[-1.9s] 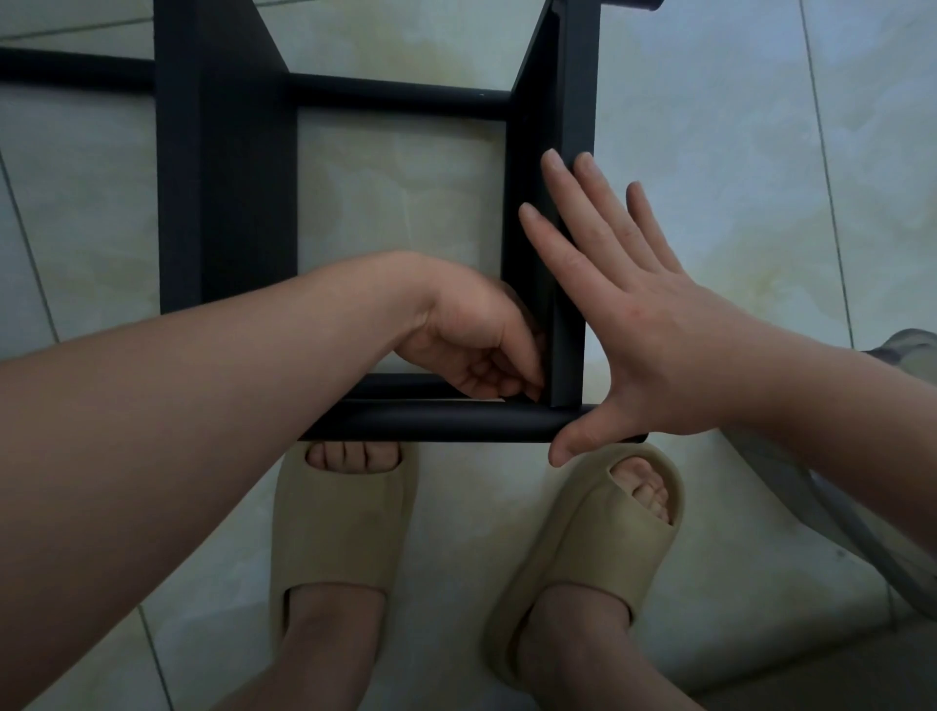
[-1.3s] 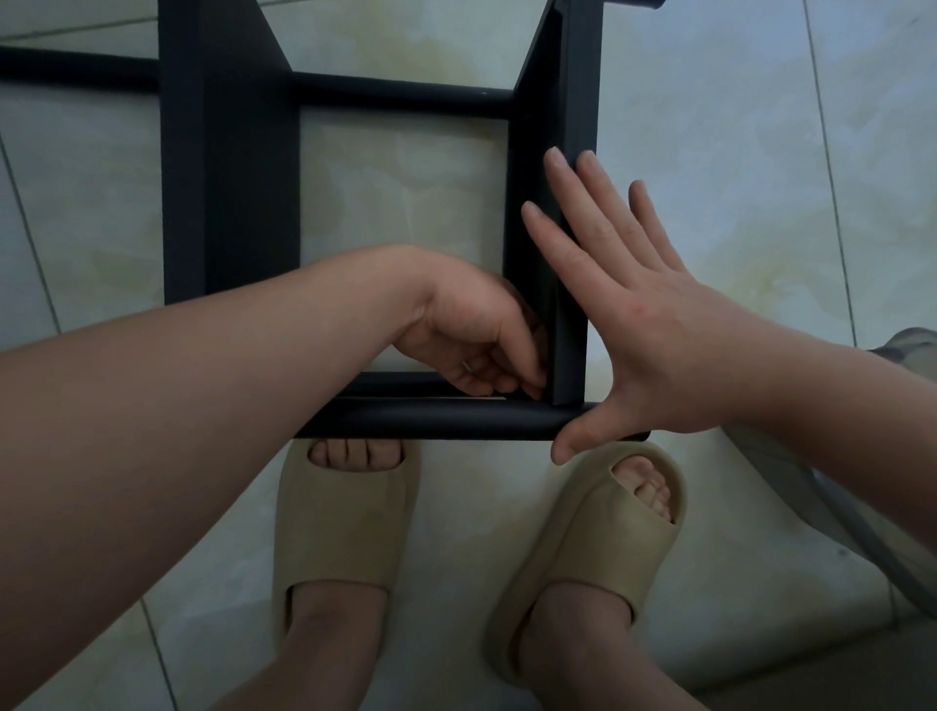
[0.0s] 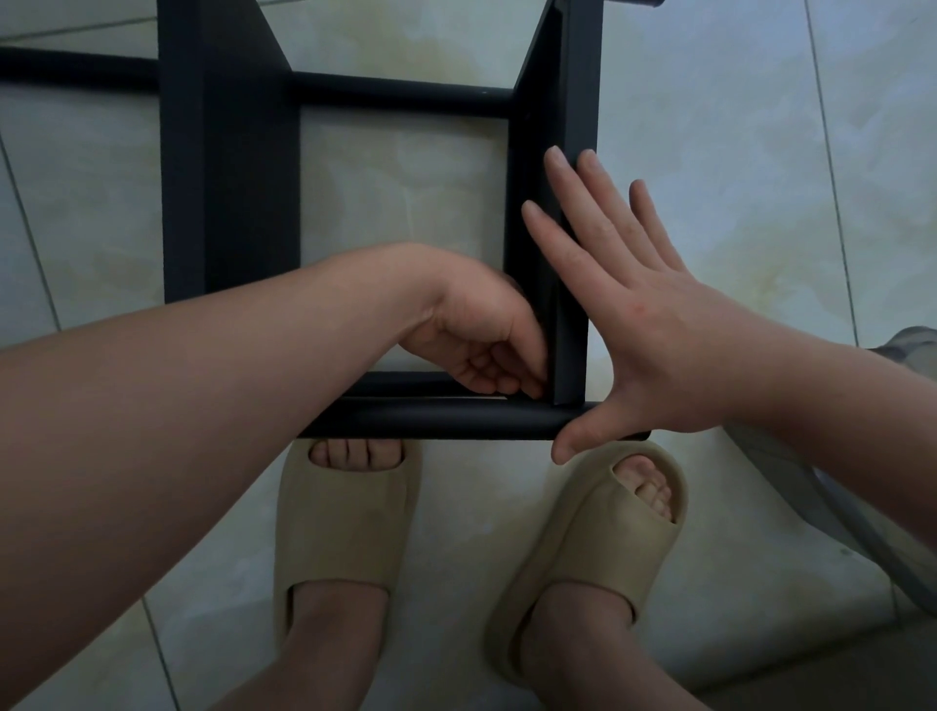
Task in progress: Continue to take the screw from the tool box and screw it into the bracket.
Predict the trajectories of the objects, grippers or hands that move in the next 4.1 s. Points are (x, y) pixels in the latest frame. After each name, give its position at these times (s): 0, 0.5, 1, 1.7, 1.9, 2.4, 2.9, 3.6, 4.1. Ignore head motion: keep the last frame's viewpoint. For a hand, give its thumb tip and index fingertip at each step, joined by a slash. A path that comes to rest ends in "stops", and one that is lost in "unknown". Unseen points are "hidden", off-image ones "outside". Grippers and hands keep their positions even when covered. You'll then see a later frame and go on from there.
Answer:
right hand: (532, 449)/(533, 205) (533, 448)/(533, 205) (532, 447)/(532, 204) (528, 439)/(560, 205) stops

